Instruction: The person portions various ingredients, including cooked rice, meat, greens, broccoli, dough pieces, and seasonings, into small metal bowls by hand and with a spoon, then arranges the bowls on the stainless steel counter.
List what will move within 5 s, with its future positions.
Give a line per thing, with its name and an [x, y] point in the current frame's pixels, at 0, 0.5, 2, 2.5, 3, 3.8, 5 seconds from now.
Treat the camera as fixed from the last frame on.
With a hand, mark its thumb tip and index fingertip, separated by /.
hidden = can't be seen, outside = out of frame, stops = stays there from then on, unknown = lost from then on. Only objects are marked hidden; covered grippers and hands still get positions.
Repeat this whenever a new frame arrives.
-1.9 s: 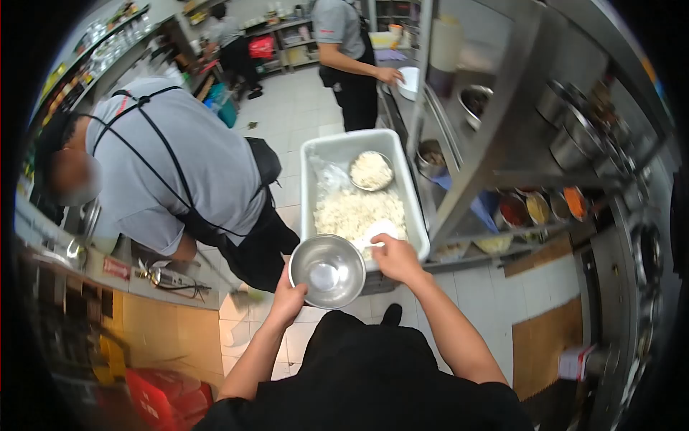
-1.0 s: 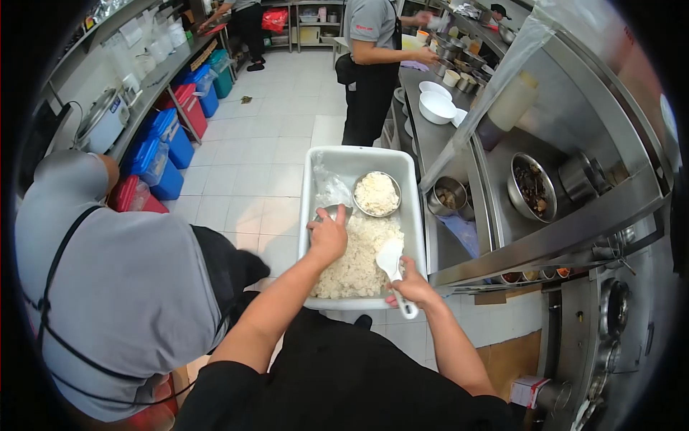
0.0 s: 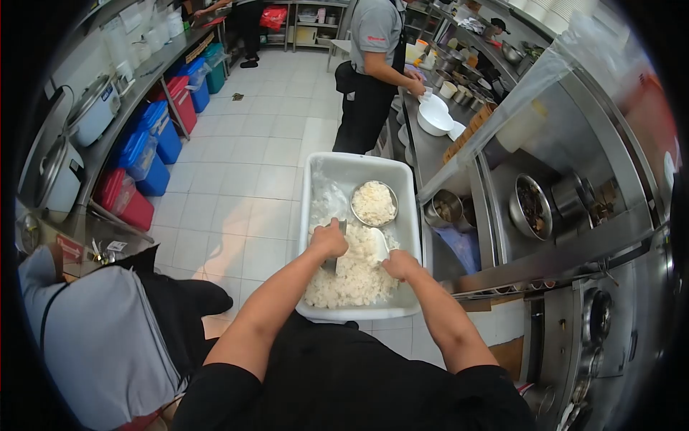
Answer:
metal bowl for rice: [333, 248] [336, 246] [343, 267] [341, 267] [348, 287] [341, 330] [311, 375]
white plastic rice paddle: [380, 249] [376, 262] [351, 272] [363, 271] [382, 265] [382, 212] hidden
left hand: [340, 240]/[333, 221] [329, 255]/[328, 226] [334, 274]/[325, 248] [332, 276]/[320, 254] [339, 310]/[325, 288] [351, 350]/[333, 345] [344, 373]/[331, 394]
right hand: [386, 261]/[393, 263] [388, 278]/[389, 277] [364, 290]/[366, 275] [372, 291]/[375, 282] [392, 283]/[393, 265] [355, 243]/[341, 222] [287, 356]/[290, 358]

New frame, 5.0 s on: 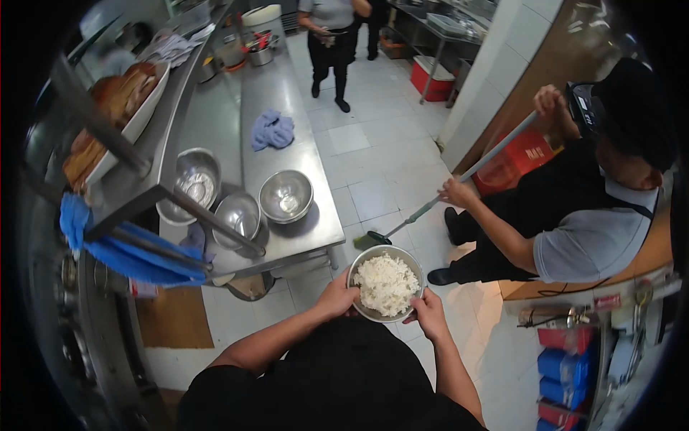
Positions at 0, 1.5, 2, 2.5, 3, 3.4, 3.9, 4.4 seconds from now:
metal bowl for rice: [385, 283] [317, 163] [279, 152] [261, 112] [273, 106] [272, 107] [286, 63] [297, 35]
left hand: [357, 293]/[359, 266] [221, 213]/[215, 215] [206, 218]/[208, 219] [203, 223]/[210, 225] [208, 206]/[209, 208] [203, 222]/[213, 224] unknown
right hand: [412, 295]/[406, 293] [332, 153]/[328, 157] [299, 126]/[296, 132] [268, 97]/[267, 102] [278, 94]/[276, 100] [278, 93]/[277, 98] unknown

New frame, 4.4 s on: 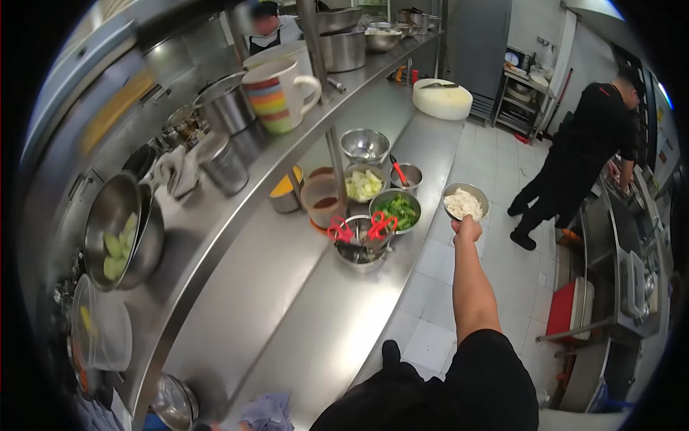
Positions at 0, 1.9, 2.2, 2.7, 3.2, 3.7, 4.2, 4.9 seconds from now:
metal bowl for rice: [465, 203] [406, 133] [406, 133] [406, 133] [406, 133] [406, 133] hidden hidden

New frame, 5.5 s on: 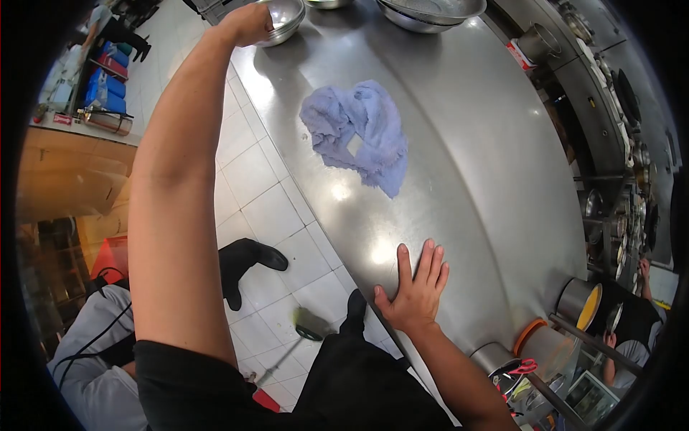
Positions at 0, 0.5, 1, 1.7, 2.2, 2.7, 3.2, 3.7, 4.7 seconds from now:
small metal bowl for diced meat: [278, 18] [279, 16] [281, 20] [284, 15] [250, 13] [334, 260] [362, 386] [394, 403] [428, 393]
left hand: [261, 30]/[258, 31] [264, 28]/[262, 28] [261, 38]/[260, 35] [268, 30]/[267, 27] [226, 6]/[228, 5] [288, 307]/[293, 287] [352, 417]/[331, 402] [381, 408]/[382, 398] [417, 398]/[416, 387]

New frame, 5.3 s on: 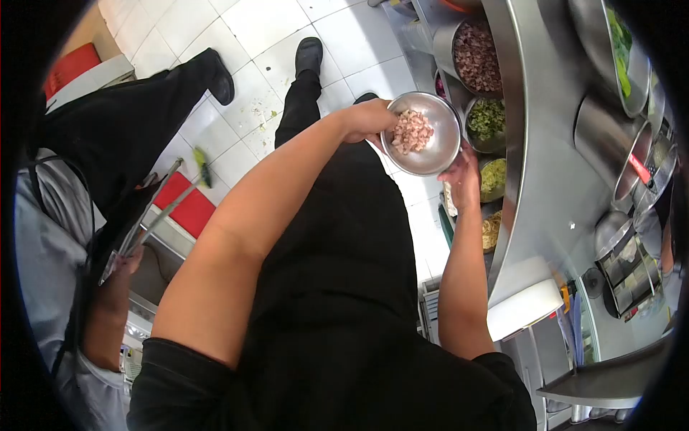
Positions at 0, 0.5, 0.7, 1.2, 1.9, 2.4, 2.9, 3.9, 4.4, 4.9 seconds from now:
small metal bowl for diced meat: [420, 134] [401, 125] [402, 127] [412, 127] [429, 119] [434, 123] [437, 133] [464, 214] [547, 286] [581, 285]
small metal bowl for chopped greens: hidden [451, 158] [427, 143] [436, 143] [437, 154] [436, 158] [439, 166] [466, 256] hidden hidden
left hand: [395, 125]/[404, 114] [398, 109]/[400, 98] [414, 112]/[411, 110] [422, 112]/[418, 112] [427, 123]/[426, 124] [426, 128]/[424, 128] [433, 135]/[428, 133] [474, 172]/[447, 145] [570, 321]/[577, 275] [290, 150]/[278, 153]
right hand: [461, 151]/[458, 140] [465, 168]/[463, 162] [481, 123]/[494, 120] [480, 115]/[495, 109] [476, 177]/[479, 175] [488, 173]/[490, 172] [512, 215]/[512, 202] [487, 272]/[475, 262] [535, 303]/[528, 300] [572, 286]/[570, 274]

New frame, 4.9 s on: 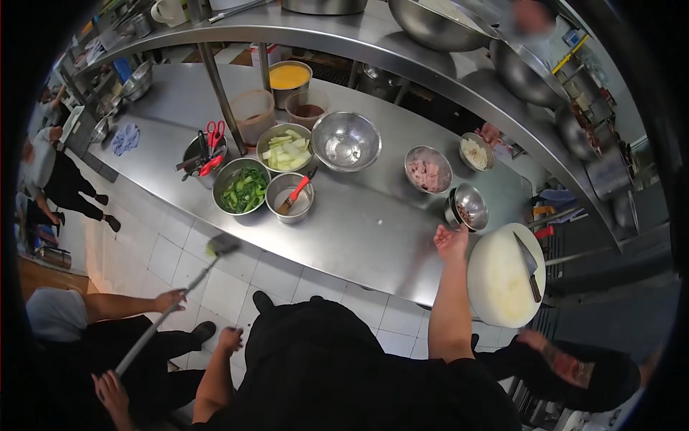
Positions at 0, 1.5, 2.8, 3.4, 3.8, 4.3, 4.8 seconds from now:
left hand: [243, 327]/[242, 332] [297, 289]/[295, 290] [259, 314]/[258, 319] [221, 314]/[223, 320] [178, 315]/[182, 321] [161, 306]/[162, 307] [118, 284]/[120, 286]
right hand: [457, 221]/[446, 222] [583, 291]/[592, 289] [362, 260]/[369, 247] [302, 271]/[319, 257] [120, 201]/[132, 197] [99, 187]/[96, 190] [113, 150]/[115, 140]

